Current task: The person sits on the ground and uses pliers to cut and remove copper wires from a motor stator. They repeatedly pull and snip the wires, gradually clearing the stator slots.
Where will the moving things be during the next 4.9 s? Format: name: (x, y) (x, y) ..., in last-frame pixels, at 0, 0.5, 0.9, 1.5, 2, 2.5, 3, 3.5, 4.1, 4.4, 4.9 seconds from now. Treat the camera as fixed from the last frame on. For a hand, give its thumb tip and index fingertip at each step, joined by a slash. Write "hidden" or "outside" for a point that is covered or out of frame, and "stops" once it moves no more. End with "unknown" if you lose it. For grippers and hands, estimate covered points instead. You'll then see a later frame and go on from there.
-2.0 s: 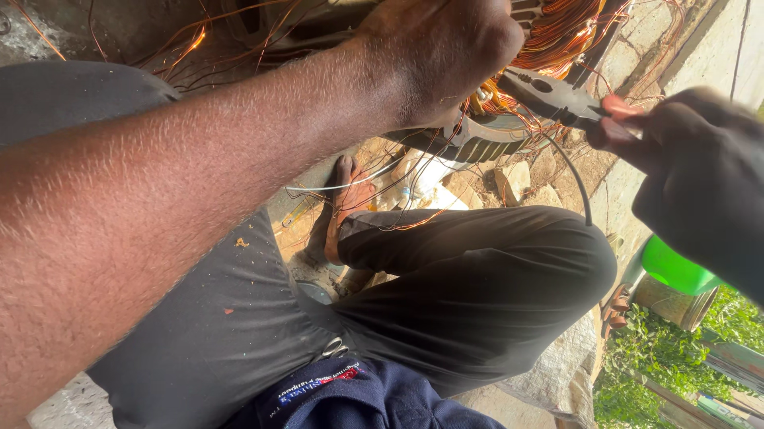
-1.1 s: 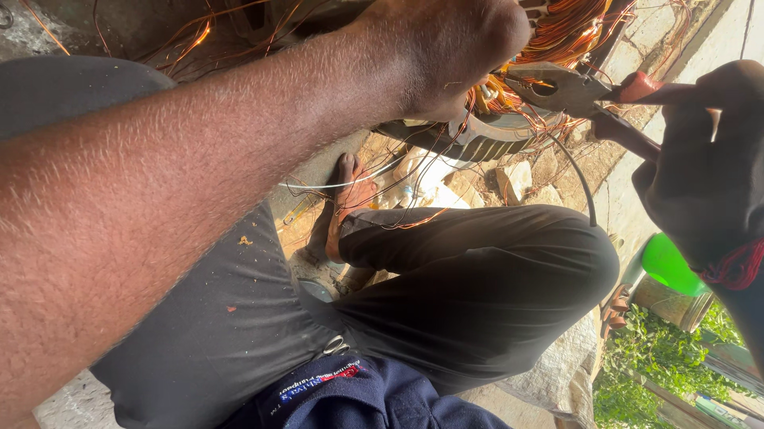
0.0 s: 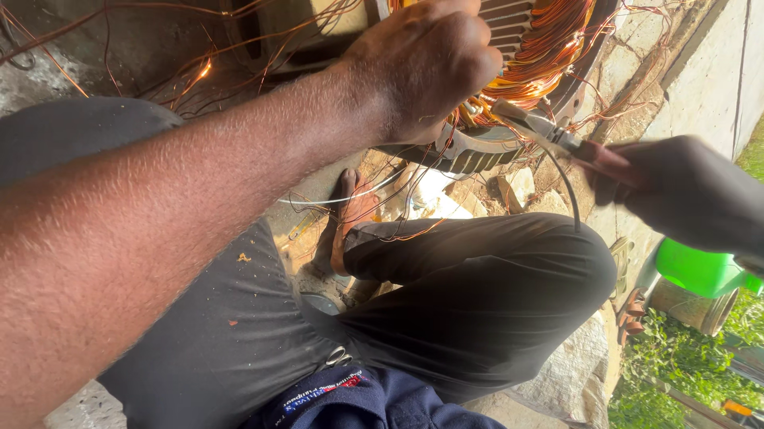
red-handled pliers: (566, 142) (599, 120) (587, 123) (588, 111) (629, 157) (577, 275) hidden hidden (355, 291) stops
left hand: (453, 79)/(462, 74) (437, 82)/(439, 88) (443, 85)/(439, 87) (443, 80)/(434, 92) (444, 101)/(439, 86) (418, 81)/(396, 92) (426, 83)/(398, 91) (389, 78)/(410, 73) (432, 89)/(410, 93) (440, 93)/(421, 99) (421, 95)/(413, 105)
right hand: (609, 178)/(602, 172) (644, 123)/(649, 99) (632, 126)/(651, 121) (653, 117)/(663, 103) (616, 183)/(606, 171) (531, 287)/(540, 273) (419, 281)/(414, 272) (423, 285)/(426, 263) (562, 277)/(545, 268) (579, 180)/(576, 147) (460, 92)/(447, 83)

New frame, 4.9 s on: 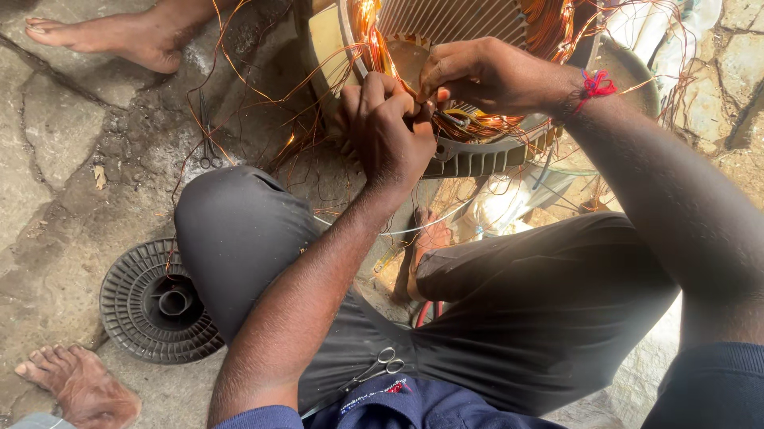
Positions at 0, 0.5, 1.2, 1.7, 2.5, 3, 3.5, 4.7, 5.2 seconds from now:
left hand: (420, 117)/(409, 123) (416, 117)/(408, 115) (426, 104)/(422, 93) (422, 106)/(413, 107) (393, 102)/(393, 106) (457, 169)/(464, 155) (445, 282)/(437, 265) (443, 288)/(433, 266) (438, 286)/(429, 269)
right hand: (435, 103)/(424, 99) (445, 79)/(423, 67) (450, 116)/(451, 109) (444, 123)/(454, 115) (580, 122)/(574, 107) (542, 136)/(531, 118) (572, 112)/(572, 76) unknown

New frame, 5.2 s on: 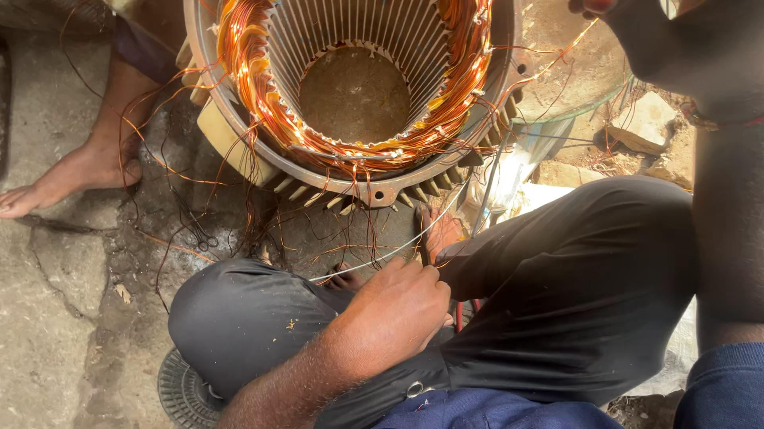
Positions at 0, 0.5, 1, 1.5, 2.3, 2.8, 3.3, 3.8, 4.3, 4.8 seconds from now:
left hand: (439, 325)/(425, 310) (429, 318)/(424, 307) (449, 308)/(425, 286) (445, 305)/(422, 281) (436, 297)/(417, 272) stops

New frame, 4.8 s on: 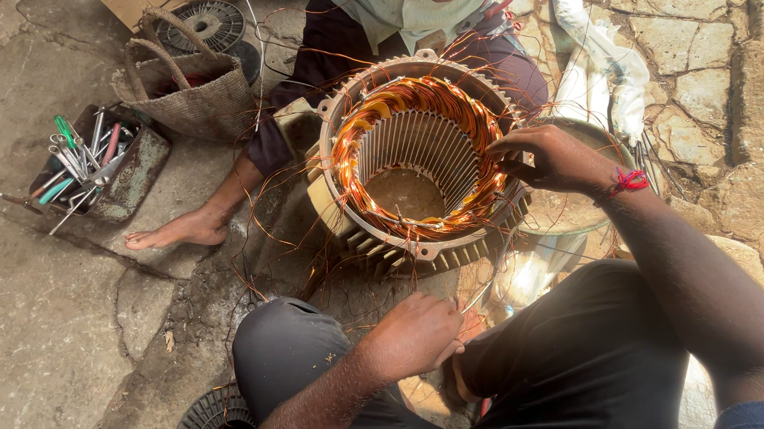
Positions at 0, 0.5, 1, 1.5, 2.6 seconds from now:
right hand: (504, 170)/(486, 151) (503, 170)/(487, 152) (504, 168)/(486, 150) (509, 168)/(491, 151) (490, 186)/(473, 174)

